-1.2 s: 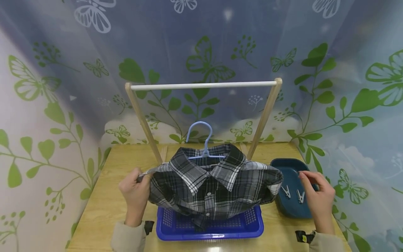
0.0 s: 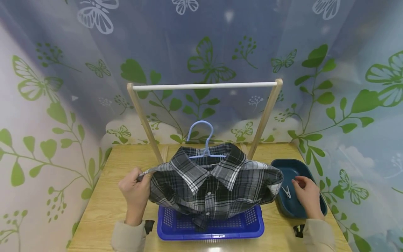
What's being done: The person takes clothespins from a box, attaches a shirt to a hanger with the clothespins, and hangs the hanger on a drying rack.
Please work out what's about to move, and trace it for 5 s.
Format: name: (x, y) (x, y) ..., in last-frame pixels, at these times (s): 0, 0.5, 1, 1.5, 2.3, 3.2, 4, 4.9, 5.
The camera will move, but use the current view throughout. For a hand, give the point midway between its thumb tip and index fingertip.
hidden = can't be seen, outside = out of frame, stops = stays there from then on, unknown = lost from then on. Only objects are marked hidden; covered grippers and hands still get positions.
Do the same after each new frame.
white clothespin: (287, 192) (287, 192) (285, 190) hidden hidden (286, 185) (293, 176) (295, 165) (296, 164)
right hand: (290, 176) (286, 180) (283, 185) (283, 185) (281, 185) (282, 183) (287, 172) (288, 160) (288, 159)

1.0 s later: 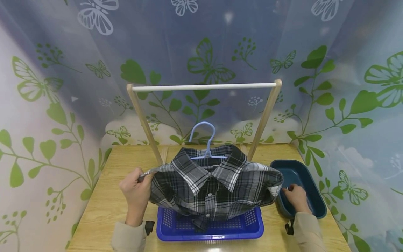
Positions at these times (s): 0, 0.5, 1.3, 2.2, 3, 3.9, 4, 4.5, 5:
white clothespin: (285, 191) hidden hidden (286, 186) (293, 177) (295, 166) (296, 165) (293, 161) (284, 161)
right hand: (283, 186) (283, 185) (281, 185) (282, 183) (286, 172) (288, 161) (288, 160) (286, 156) (279, 157)

